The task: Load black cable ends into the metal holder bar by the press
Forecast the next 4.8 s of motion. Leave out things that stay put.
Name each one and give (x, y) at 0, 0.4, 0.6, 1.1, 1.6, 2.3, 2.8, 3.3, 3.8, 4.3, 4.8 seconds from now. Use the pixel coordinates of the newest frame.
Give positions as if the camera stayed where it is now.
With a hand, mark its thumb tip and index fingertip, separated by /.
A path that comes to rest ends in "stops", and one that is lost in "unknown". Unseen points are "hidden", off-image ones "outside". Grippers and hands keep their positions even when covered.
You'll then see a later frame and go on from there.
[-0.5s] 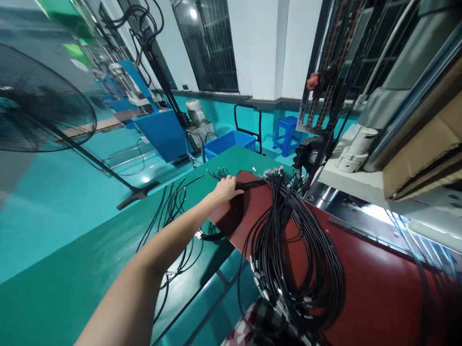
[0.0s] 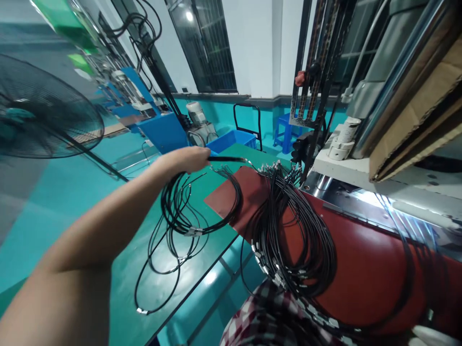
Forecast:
bunch of black cables with bare metal connectors: (177, 187) (280, 242) outside (401, 336) outside outside outside outside outside outside outside
metal holder bar: (354, 216) (354, 216) (354, 216) (354, 216) (346, 210) (374, 254) (370, 252) (380, 251) (387, 261) (379, 261) (380, 249)
left hand: (209, 166)/(205, 166) (325, 277)/(310, 268) outside (400, 288)/(379, 277) (355, 210)/(345, 206) (410, 250)/(394, 270) (396, 252)/(387, 263) (409, 255)/(390, 263) (416, 264)/(392, 271) (404, 260)/(388, 272) (401, 256)/(379, 261)

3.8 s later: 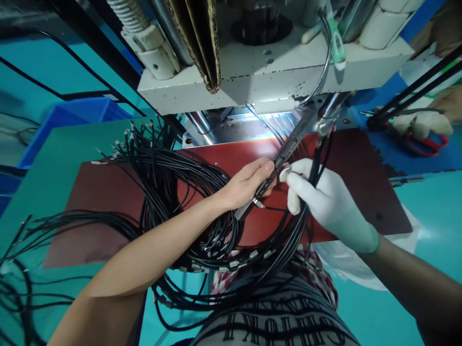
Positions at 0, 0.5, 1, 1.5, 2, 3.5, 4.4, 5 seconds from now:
bunch of black cables with bare metal connectors: (295, 235) (291, 243) (298, 229) (300, 242) (296, 247) (299, 244) stops
metal holder bar: (276, 165) (273, 169) (271, 158) (267, 155) (269, 158) (271, 164) (276, 165) (275, 169)
left hand: (280, 161)/(273, 178) (276, 161)/(272, 180) (274, 160)/(264, 175) (269, 152)/(264, 170) (271, 154)/(269, 172) (276, 162)/(267, 179) (277, 169)/(265, 182) (277, 169)/(262, 183)
right hand: (286, 179)/(285, 188) (269, 196)/(277, 208) (310, 149)/(300, 155) (278, 187)/(276, 182) (269, 183)/(278, 195) (300, 166)/(292, 177) (272, 181)/(284, 196) (283, 178)/(287, 189)

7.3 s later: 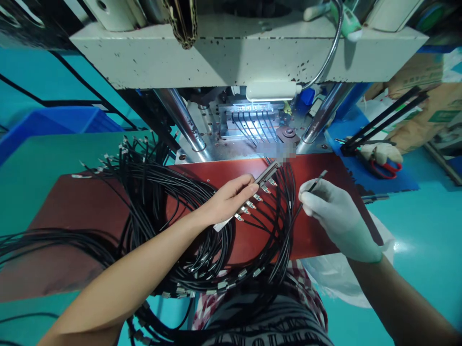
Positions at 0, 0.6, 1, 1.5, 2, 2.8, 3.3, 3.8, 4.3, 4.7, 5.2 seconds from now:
bunch of black cables with bare metal connectors: (283, 250) (288, 246) (285, 246) (280, 249) (276, 256) (272, 261) (268, 262) (263, 264) (263, 263) (263, 268) (278, 260)
metal holder bar: (254, 185) (257, 186) (254, 189) (253, 190) (250, 191) (248, 191) (245, 193) (239, 194) (240, 194) (239, 195) (253, 204)
left hand: (260, 185)/(248, 197) (260, 186)/(249, 197) (260, 187)/(250, 198) (262, 191)/(250, 200) (260, 187)/(249, 198) (261, 187)/(249, 198) (260, 187)/(251, 198) (260, 186)/(249, 198) (260, 186)/(249, 198) (260, 187)/(251, 199) (277, 187)/(265, 198)
right hand: (295, 193)/(297, 194) (306, 176)/(290, 178) (281, 179)/(286, 194) (276, 183)/(283, 196) (276, 189)/(278, 186) (270, 196)/(273, 192) (267, 198)/(270, 192) (263, 200)/(264, 199) (262, 202)/(263, 199) (257, 207)/(260, 209) (296, 177)/(285, 174)

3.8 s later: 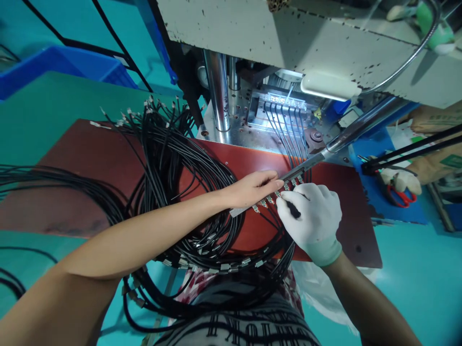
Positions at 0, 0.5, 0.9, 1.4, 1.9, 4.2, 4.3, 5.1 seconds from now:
bunch of black cables with bare metal connectors: (284, 258) (285, 257) (282, 262) (299, 257) (315, 255) (304, 239) stops
metal holder bar: (278, 184) (279, 184) (278, 185) (278, 195) (335, 204) (297, 188) stops
bunch of black cables with molded plugs: (300, 161) (300, 161) (300, 161) (300, 161) (298, 208) (285, 263) (196, 169) (216, 156)
metal holder bar: (284, 101) (284, 101) (284, 101) (284, 101) (284, 101) hidden hidden (266, 152)
left hand: (286, 182)/(271, 191) (286, 182)/(271, 191) (286, 183)/(272, 193) (304, 188)/(287, 196) (308, 144)/(318, 153) unknown
right hand: (284, 197)/(283, 196) (283, 199)/(283, 196) (277, 202)/(277, 205) (320, 183)/(308, 177) (365, 222)/(358, 214) unknown

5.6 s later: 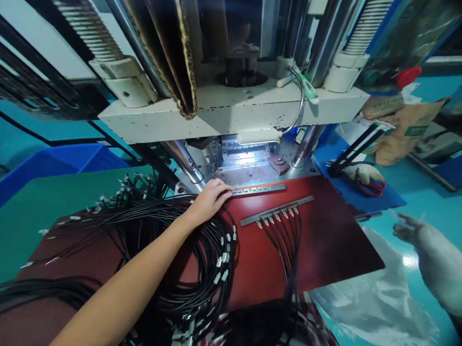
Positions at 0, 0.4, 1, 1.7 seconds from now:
bunch of black cables with bare metal connectors: (290, 267) (290, 267) (290, 267) (295, 277)
metal holder bar: (278, 210) (278, 210) (275, 211) (287, 203)
metal holder bar: (251, 191) (255, 196) (261, 192) (261, 192)
left hand: (231, 193)/(234, 192) (232, 197)/(233, 195) (268, 192)/(272, 192) (279, 206)/(277, 206)

